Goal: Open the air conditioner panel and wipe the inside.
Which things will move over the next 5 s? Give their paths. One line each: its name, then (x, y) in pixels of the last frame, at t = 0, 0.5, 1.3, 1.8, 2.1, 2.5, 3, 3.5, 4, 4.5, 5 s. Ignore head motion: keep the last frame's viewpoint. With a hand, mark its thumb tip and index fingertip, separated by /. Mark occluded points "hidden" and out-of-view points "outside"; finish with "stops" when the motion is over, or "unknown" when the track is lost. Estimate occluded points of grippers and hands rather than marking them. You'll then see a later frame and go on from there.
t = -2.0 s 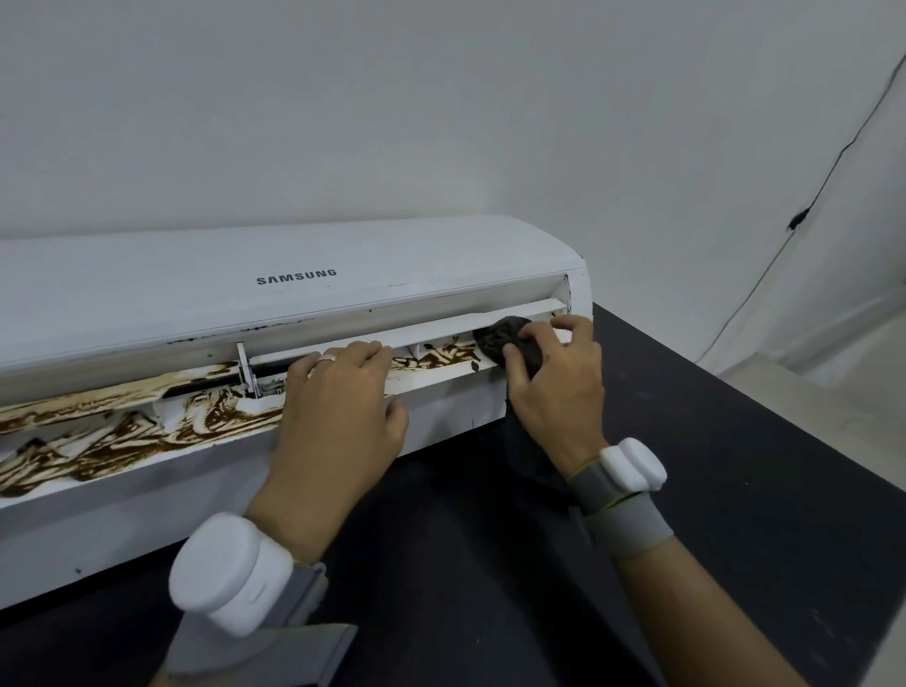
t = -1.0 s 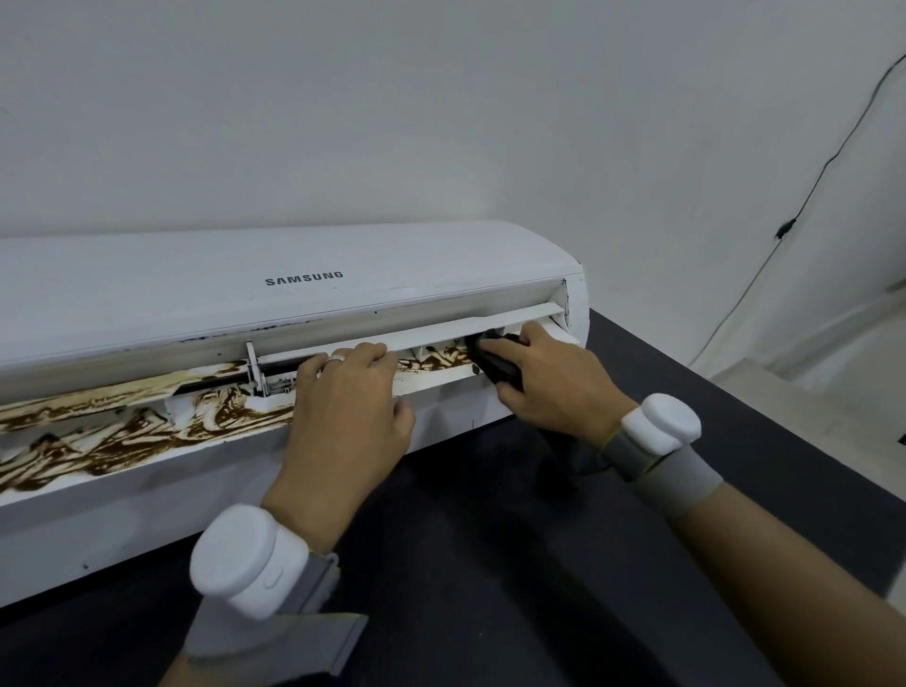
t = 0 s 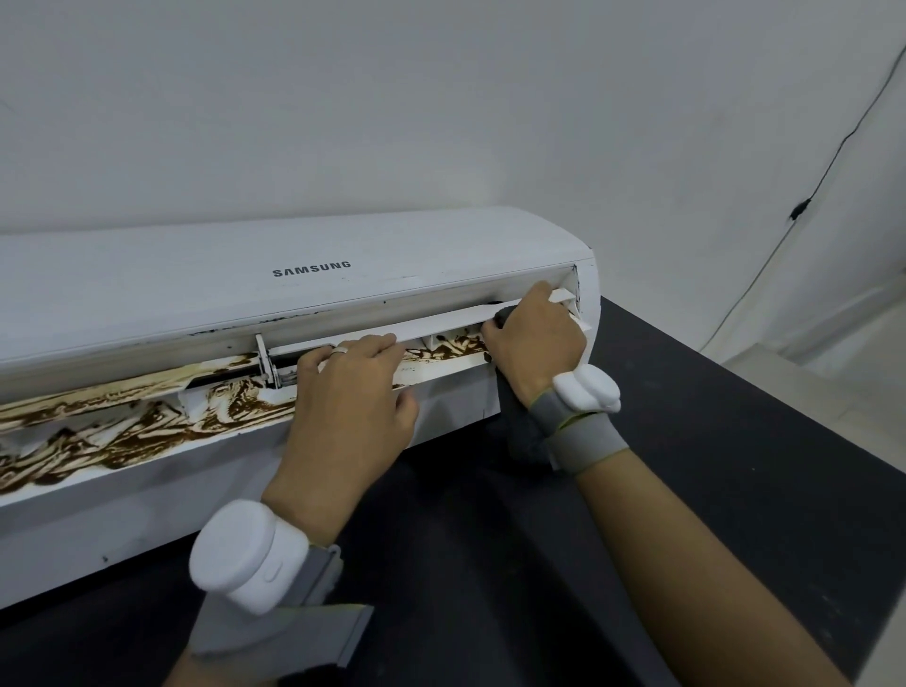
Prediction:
dark gray and yellow cleaning cloth: (515, 414) (543, 412) (493, 334) (497, 335) (478, 339) (482, 334) (454, 348) (475, 343) (465, 342) (451, 351) (448, 347)
left hand: (404, 382)/(405, 337) (410, 379)/(404, 340) (406, 388)/(401, 349) (405, 393)/(401, 350) (407, 384)/(404, 346) (405, 389)/(399, 352) (407, 391)/(400, 346) (412, 394)/(405, 347) (407, 401)/(399, 355) (412, 397)/(401, 351) (415, 392)/(406, 353)
right hand: (497, 312)/(534, 301) (519, 325)/(544, 320) (511, 334)/(505, 327) (516, 325)/(522, 318) (475, 337)/(481, 323) (488, 332)/(499, 331) (484, 360)/(462, 335) (515, 363)/(482, 327) (476, 349)/(477, 330) (485, 373)/(452, 334) (473, 364)/(454, 342)

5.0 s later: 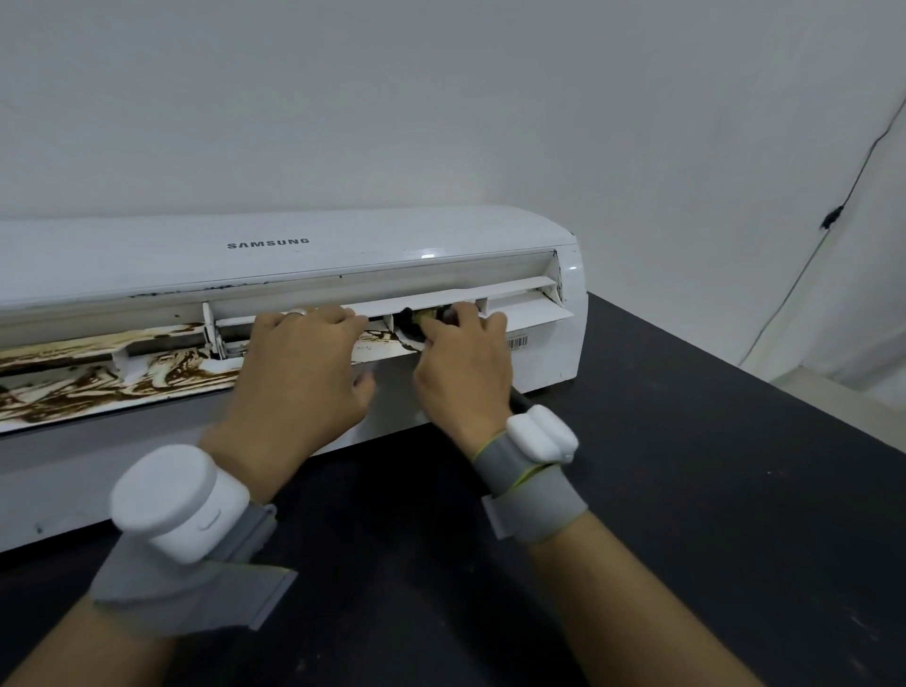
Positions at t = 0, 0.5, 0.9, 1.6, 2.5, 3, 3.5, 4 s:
dark gray and yellow cleaning cloth: (411, 327) (403, 332) (408, 338) (394, 339) (474, 350) (505, 377) (488, 337) (472, 409)
left hand: (366, 367)/(361, 329) (363, 366)/(358, 326) (364, 365)/(358, 323) (361, 364)/(357, 321) (413, 299)/(414, 319) (412, 305)/(439, 311) (404, 287)/(426, 306) (383, 287)/(412, 304)
right hand: (435, 343)/(419, 324) (433, 347)/(394, 319) (439, 344)/(398, 321) (423, 338)/(380, 330) (449, 282)/(446, 279) (519, 382)/(495, 361) (519, 305)/(499, 300) (533, 370)/(532, 360)

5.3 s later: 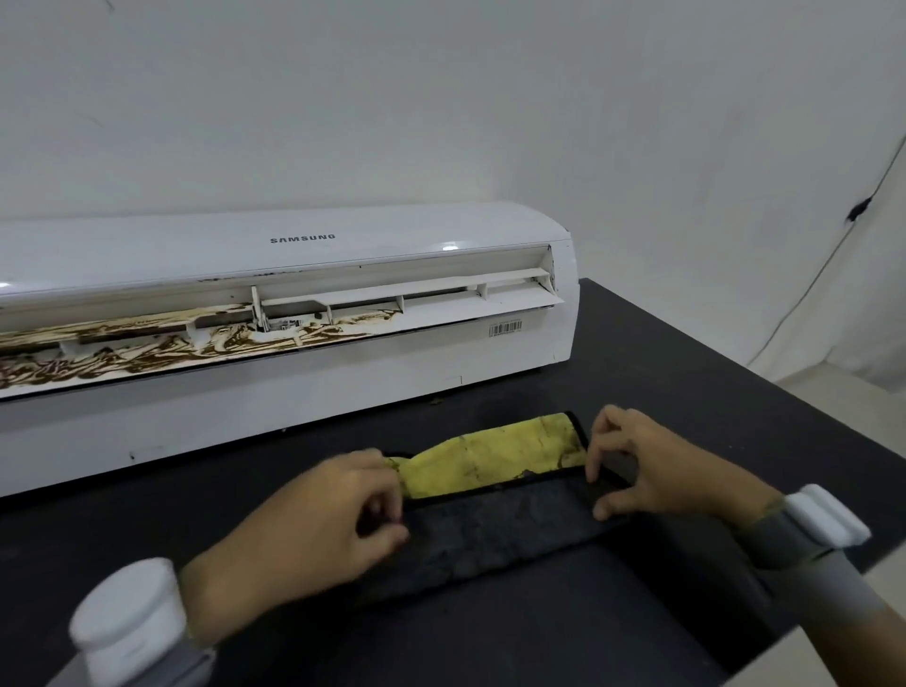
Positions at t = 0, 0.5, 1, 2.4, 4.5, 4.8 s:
dark gray and yellow cleaning cloth: (488, 503) (483, 468) (485, 461) (447, 401) (378, 312) (386, 448)
left hand: (410, 540)/(397, 525) (388, 462)/(389, 445) (470, 489)/(442, 458) (465, 423)/(487, 417) (388, 412)/(401, 414) (393, 391)/(406, 382)
right hand: (589, 521)/(583, 482) (568, 423)/(580, 408) (526, 424)/(558, 410) (436, 316)/(428, 298) (347, 338)/(379, 316) (345, 339)/(352, 303)

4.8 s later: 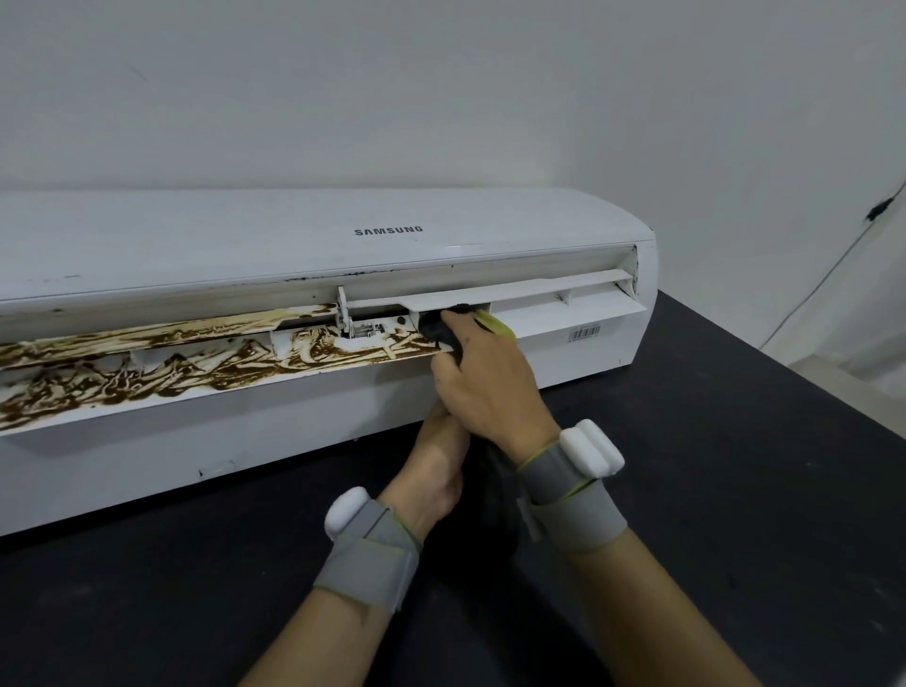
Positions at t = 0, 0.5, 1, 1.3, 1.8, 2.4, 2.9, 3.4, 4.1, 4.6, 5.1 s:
dark gray and yellow cleaning cloth: (484, 467) (483, 473) (508, 450) (528, 425) (513, 425) (538, 422) (483, 468) (453, 411) (474, 442) (451, 437) (472, 440)
left hand: (483, 403)/(501, 395) (483, 402)/(498, 399) (495, 433)/(511, 395) (508, 431)/(526, 382) (503, 414)/(518, 381) (524, 413)/(542, 389) (465, 411)/(477, 400) (462, 423)/(468, 407) (466, 404)/(483, 386) (447, 402)/(461, 382) (461, 411)/(473, 387)
right hand: (441, 348)/(442, 306) (451, 335)/(464, 317) (502, 351)/(510, 311) (536, 339)/(539, 322) (518, 343)/(502, 313) (543, 336)/(528, 305) (457, 337)/(464, 329) (466, 339)/(463, 319) (452, 315)/(460, 317) (418, 334)/(420, 331) (470, 335)/(468, 330)

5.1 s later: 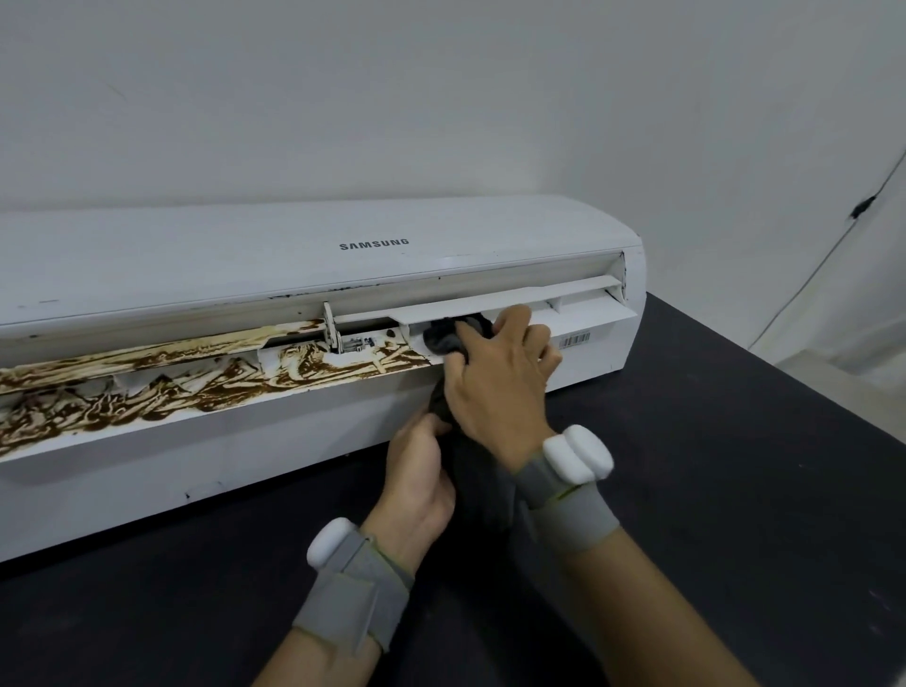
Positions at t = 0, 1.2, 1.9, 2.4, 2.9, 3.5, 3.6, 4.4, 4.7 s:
dark gray and yellow cleaning cloth: (464, 453) (445, 461) (415, 479) (415, 473) (416, 455) (360, 370) (377, 386) (367, 460) (377, 464)
left hand: (453, 424)/(464, 399) (434, 444)/(446, 421) (400, 428)/(419, 407) (408, 444)/(415, 425) (413, 444)/(424, 417) (396, 440)/(413, 420) (403, 438)/(420, 414) (372, 445)/(386, 426) (368, 443)/(389, 424)
right hand: (460, 348)/(458, 342) (447, 367)/(442, 341) (379, 353)/(395, 342) (392, 357)/(391, 340) (423, 367)/(408, 343) (393, 400)/(368, 360) (409, 394)/(390, 359) (380, 376)/(372, 360) (410, 359)/(405, 338)

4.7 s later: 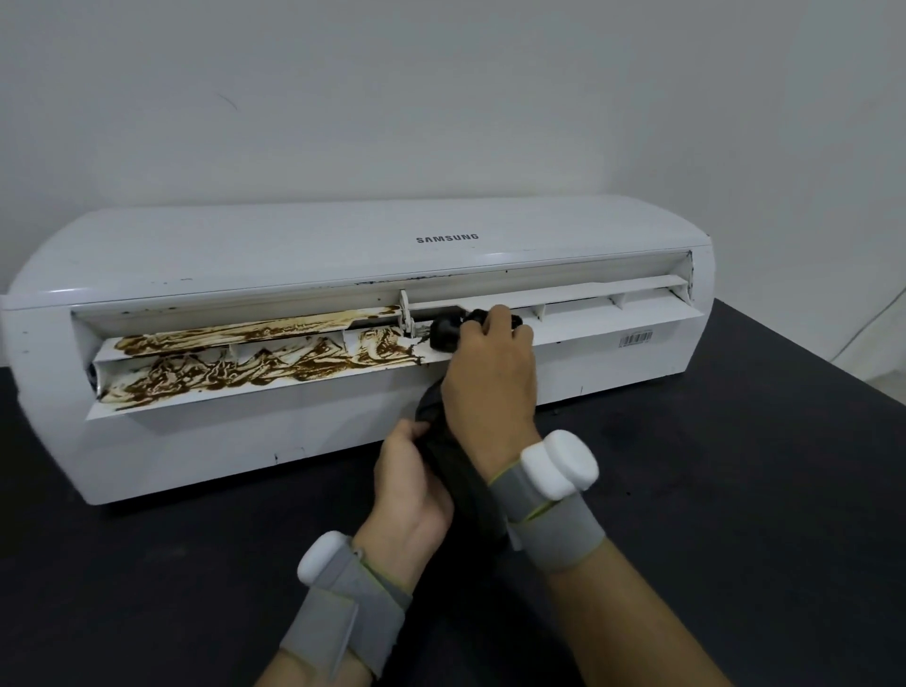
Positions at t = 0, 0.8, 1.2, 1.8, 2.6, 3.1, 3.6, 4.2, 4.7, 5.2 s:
dark gray and yellow cleaning cloth: (442, 442) (352, 445) (426, 436) (373, 418) (347, 417) (350, 433) (322, 441) (346, 441) (330, 446) (359, 450)
left hand: (433, 422)/(454, 406) (359, 432)/(374, 418) (395, 402)/(414, 388) (363, 417)/(383, 392) (358, 402)/(362, 387) (353, 401)/(366, 393) (322, 419)/(331, 381) (326, 414)/(331, 363) (304, 414)/(313, 364) (346, 416)/(360, 366)
right hand: (476, 345)/(471, 327) (358, 345)/(368, 339) (436, 326)/(448, 335) (393, 368)/(386, 336) (375, 348)/(345, 320) (358, 336)/(361, 308) (320, 354)/(295, 317) (339, 340)/(327, 317) (299, 347)/(312, 318) (368, 368)/(366, 325)

